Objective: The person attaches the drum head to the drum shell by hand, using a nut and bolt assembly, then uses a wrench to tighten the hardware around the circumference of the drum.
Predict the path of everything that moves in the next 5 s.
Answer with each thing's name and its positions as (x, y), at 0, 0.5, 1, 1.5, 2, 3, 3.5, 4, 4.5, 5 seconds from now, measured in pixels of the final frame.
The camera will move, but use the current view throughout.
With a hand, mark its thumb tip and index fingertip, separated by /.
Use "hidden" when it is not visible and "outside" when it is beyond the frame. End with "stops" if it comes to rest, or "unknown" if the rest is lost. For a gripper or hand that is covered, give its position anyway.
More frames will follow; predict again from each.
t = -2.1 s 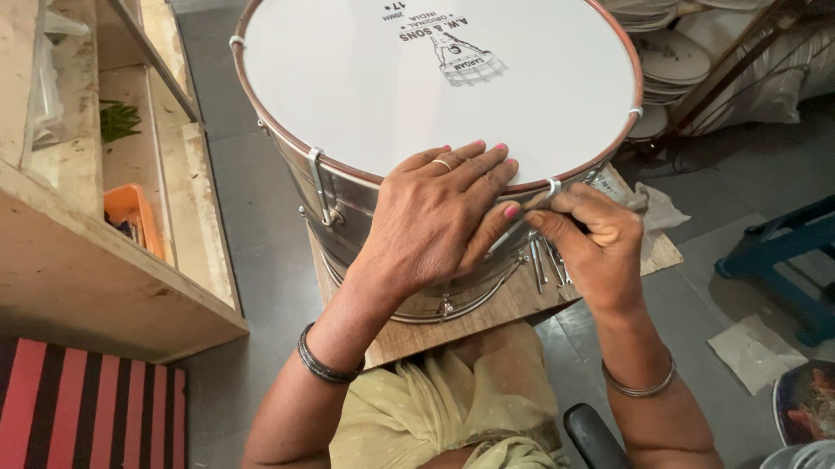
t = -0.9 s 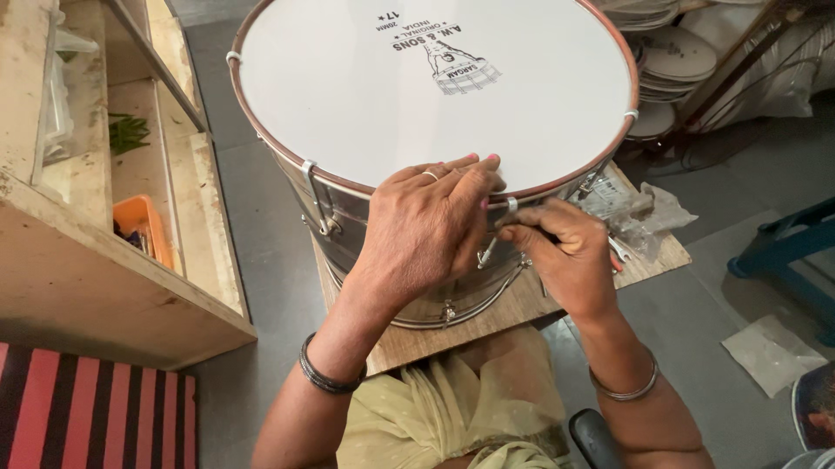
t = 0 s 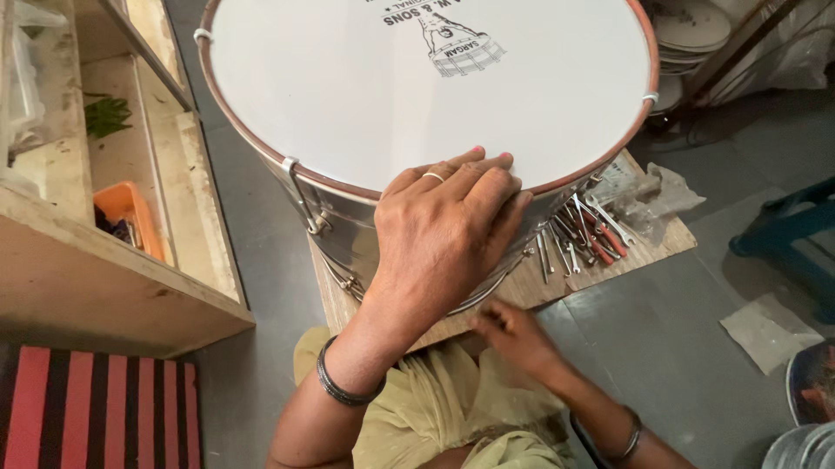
left hand: (517, 192)/(503, 186) (512, 185)/(496, 179) (507, 180)/(489, 174) (509, 185)/(487, 175) (512, 185)/(490, 175) (513, 192)/(493, 184) (514, 193)/(496, 182) (519, 189)/(501, 177) stops
right hand: (476, 323)/(476, 322) (496, 291)/(491, 288) (494, 277)/(488, 273) (487, 270)/(472, 268) (486, 265)/(473, 270) (478, 275)/(486, 296) (509, 249)/(525, 258) (513, 242)/(528, 244) (517, 251)/(527, 253) (480, 275)/(488, 276)

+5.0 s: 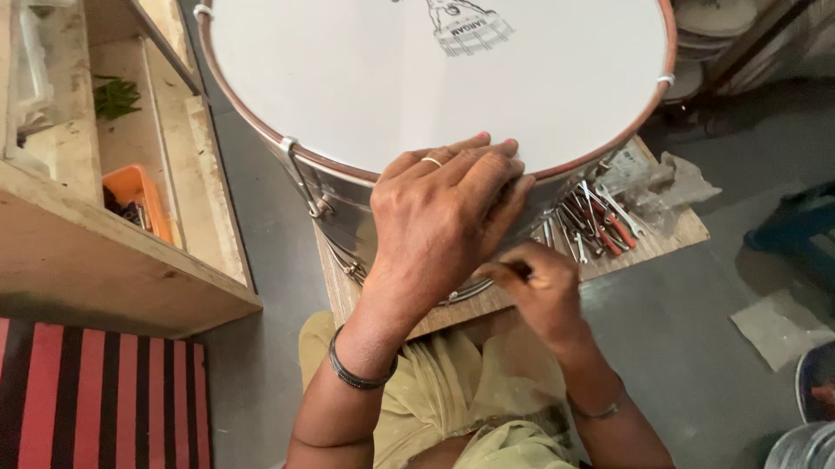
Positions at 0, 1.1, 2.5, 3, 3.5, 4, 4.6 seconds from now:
left hand: (524, 178)/(509, 168) (520, 184)/(506, 175) outside (379, 409)/(390, 430) unknown
right hand: (486, 269)/(494, 270) (521, 238)/(531, 233) (471, 266)/(500, 247) (478, 265)/(508, 247) (475, 268)/(504, 252) stops

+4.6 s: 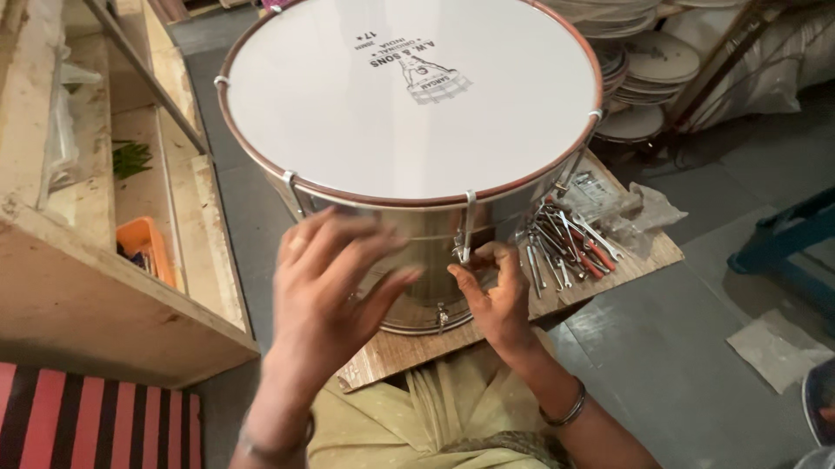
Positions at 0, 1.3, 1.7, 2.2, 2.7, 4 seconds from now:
metal hook bolt: (468, 227) (467, 244) (468, 245) (467, 242) (466, 244) (279, 185)
left hand: (408, 274)/(389, 242) (481, 194)/(460, 188) (489, 192)/(468, 191) (480, 186)/(464, 187) (480, 189)/(465, 189) (394, 220)/(399, 211)
right hand: (454, 267)/(478, 252) (457, 271)/(466, 269) (458, 269)/(464, 276) (534, 237)/(519, 248) (559, 198)/(561, 194) (549, 235)/(550, 231)

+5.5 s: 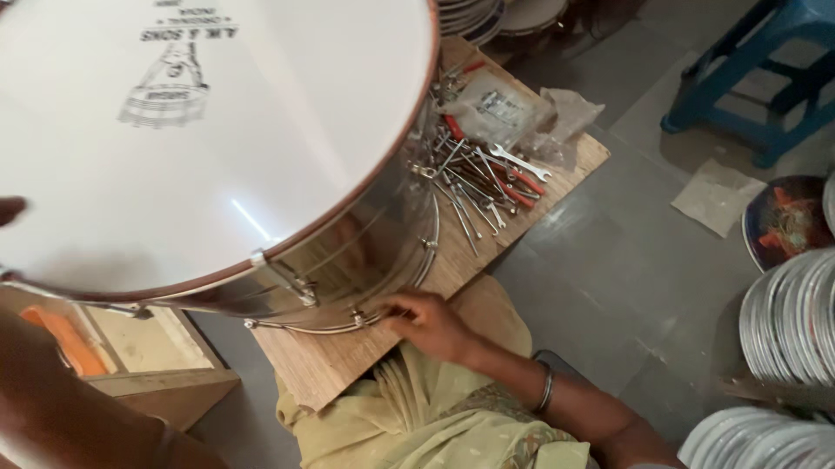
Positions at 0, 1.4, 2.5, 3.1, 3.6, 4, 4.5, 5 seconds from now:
steel drum with white head: (222, 143) (207, 200) stops
metal hook bolt: hidden hidden (289, 102) (216, 99) (232, 75) (225, 87) (208, 101) (204, 105)
left hand: (28, 248)/(72, 220) (378, 211)/(295, 139) (299, 109)/(296, 96) (223, 91)/(229, 94) (270, 105)/(259, 88) (283, 114)/(264, 104) (282, 119)/(265, 112) (286, 124)/(270, 119)
right hand: (389, 322)/(379, 305) (490, 204)/(493, 205) (346, 152)/(357, 120) (329, 144)/(316, 118) (322, 172)/(328, 146) (309, 188)/(346, 153) (302, 187)/(344, 154) (299, 176)/(337, 148)

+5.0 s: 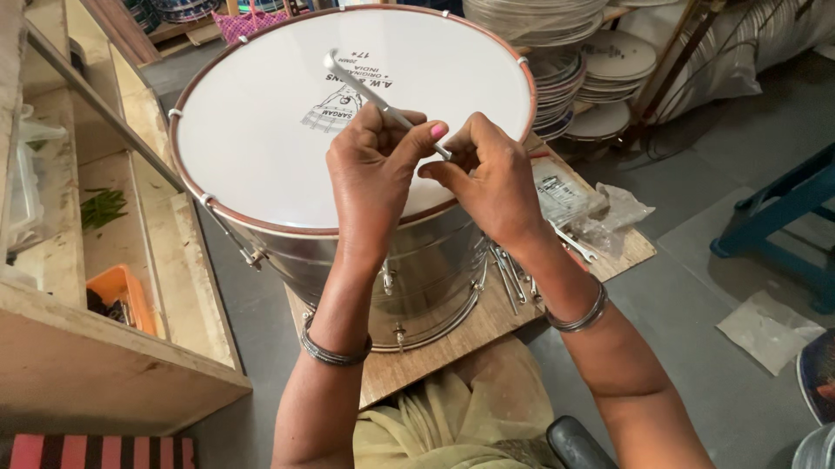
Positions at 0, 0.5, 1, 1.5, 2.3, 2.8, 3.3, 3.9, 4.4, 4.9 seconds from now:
metal hook bolt: (386, 107) (373, 108) (286, 145) (263, 215) (179, 228) (237, 164) (497, 133) (527, 156) (507, 163) hidden
left hand: (435, 126)/(423, 123) (421, 115)/(413, 109) (303, 161)/(312, 165) (282, 211)/(297, 212) (210, 234)/(240, 225) (256, 185)/(282, 194) (480, 175)/(472, 179) (488, 180)/(470, 165) (483, 182)/(471, 155) (514, 159)/(506, 144)
right hand: (423, 167)/(455, 153) (417, 162)/(451, 150) (679, 75)/(641, 88) (752, 41)/(718, 40) (631, 25)/(615, 20) outside (486, 155)/(476, 138) (530, 163)/(528, 156) (514, 170)/(511, 163) (509, 177)/(502, 178)

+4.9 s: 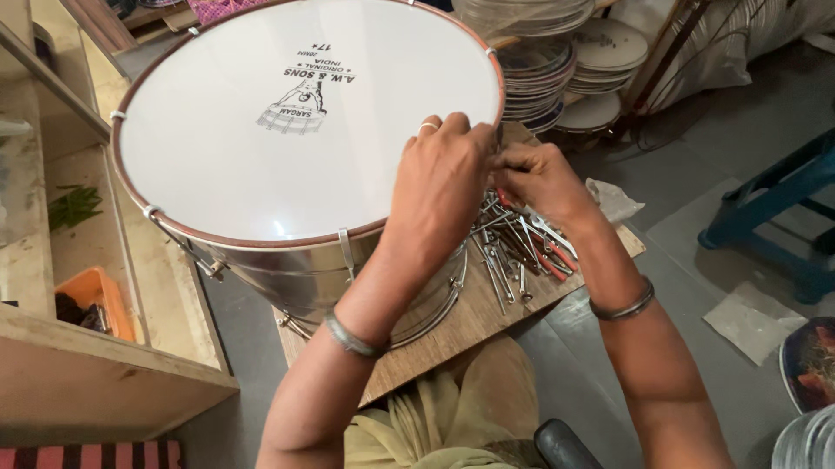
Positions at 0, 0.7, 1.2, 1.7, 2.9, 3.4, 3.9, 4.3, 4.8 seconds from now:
right hand: (489, 179)/(481, 180) (492, 236)/(486, 228) (487, 229)/(478, 219) (489, 226)/(480, 224) (482, 231)/(474, 213) (480, 239)/(480, 231) (477, 234)/(497, 213) (484, 235)/(484, 227) (478, 234)/(473, 219)

